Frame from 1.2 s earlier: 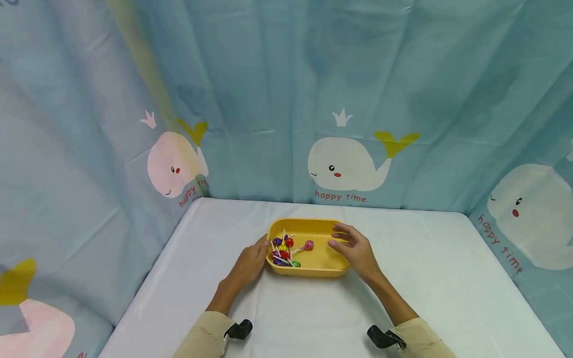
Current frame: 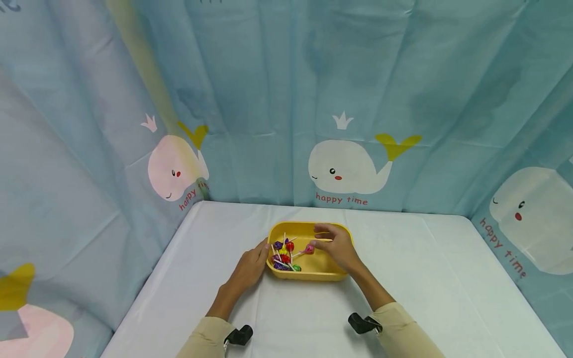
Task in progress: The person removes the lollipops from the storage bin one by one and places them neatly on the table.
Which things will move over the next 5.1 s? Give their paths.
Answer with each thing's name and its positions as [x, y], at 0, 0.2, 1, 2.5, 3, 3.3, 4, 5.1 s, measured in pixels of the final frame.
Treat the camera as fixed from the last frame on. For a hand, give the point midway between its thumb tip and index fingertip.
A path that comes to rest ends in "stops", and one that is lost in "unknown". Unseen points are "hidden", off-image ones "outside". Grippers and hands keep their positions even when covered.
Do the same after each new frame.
pink lollipop: [309, 250] [309, 250] [307, 250] [313, 244] [323, 241] [333, 239] [359, 240] [387, 248]
right hand: [307, 236] [304, 236] [301, 244] [307, 245] [317, 240] [327, 239] [354, 238] [383, 247]

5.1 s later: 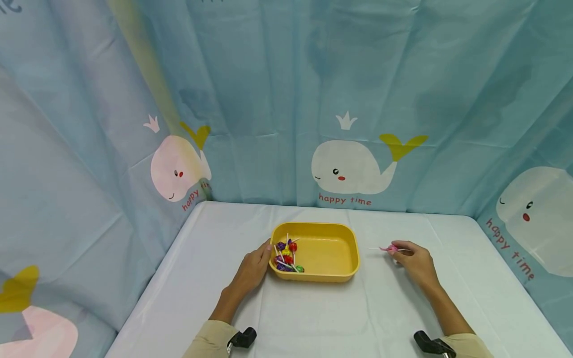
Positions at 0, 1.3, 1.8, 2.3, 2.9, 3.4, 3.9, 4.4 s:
right hand: [387, 248] [390, 253] [390, 247] [377, 240] [353, 238] [336, 239] [322, 239] [310, 239]

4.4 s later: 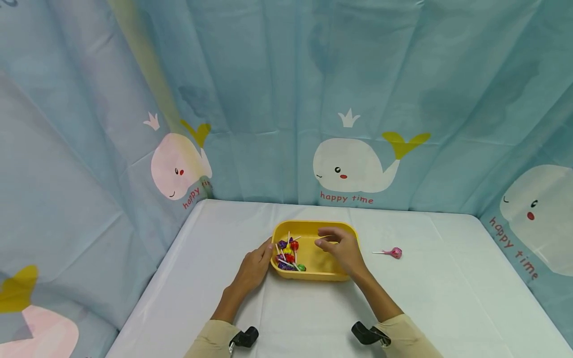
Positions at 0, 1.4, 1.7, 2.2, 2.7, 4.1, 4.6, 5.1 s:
red lollipop: [295, 246] [295, 246] [295, 246] [295, 246] [295, 248] [307, 246] [314, 243] [324, 239]
right hand: [312, 238] [291, 238] [289, 239] [287, 243] [287, 248] [300, 248] [308, 245] [319, 241]

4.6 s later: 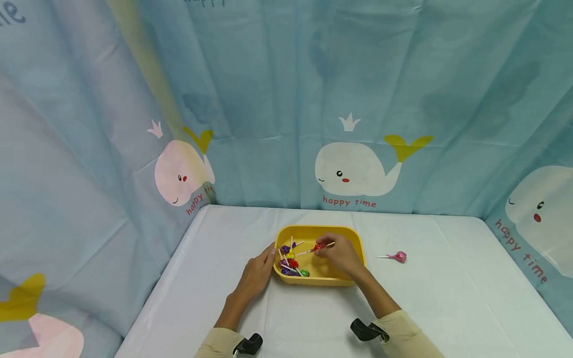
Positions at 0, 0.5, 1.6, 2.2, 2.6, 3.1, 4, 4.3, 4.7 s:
red lollipop: [317, 248] [327, 243] [369, 248] [389, 255] [397, 259] [402, 266] stops
right hand: [310, 250] [322, 245] [365, 246] [385, 254] [393, 261] [400, 267] [399, 267] [399, 261] [392, 252]

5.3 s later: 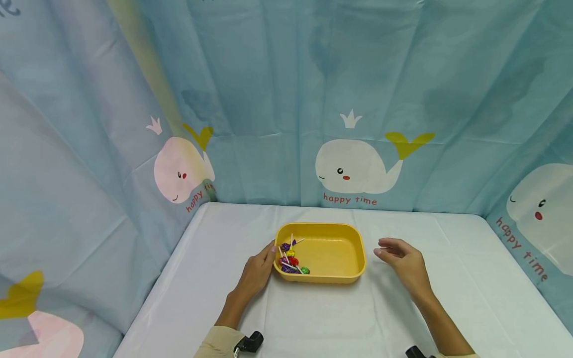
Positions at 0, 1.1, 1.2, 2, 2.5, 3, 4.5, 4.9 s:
right hand: [373, 246] [330, 247] [327, 247] [305, 250] [298, 249] [292, 247] [286, 262] [287, 262]

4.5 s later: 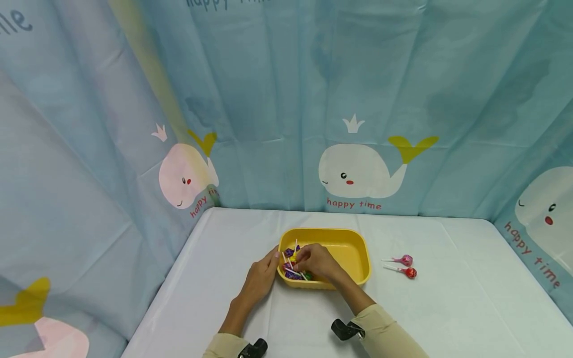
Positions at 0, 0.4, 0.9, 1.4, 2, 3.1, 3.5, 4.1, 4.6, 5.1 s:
red lollipop: [297, 266] [298, 265] [304, 259] [313, 253] [324, 251] [372, 258] [385, 261] [402, 268] [409, 275] [415, 278]
right hand: [289, 268] [291, 267] [295, 258] [306, 251] [318, 252] [366, 257] [379, 261] [396, 267] [404, 274] [410, 279]

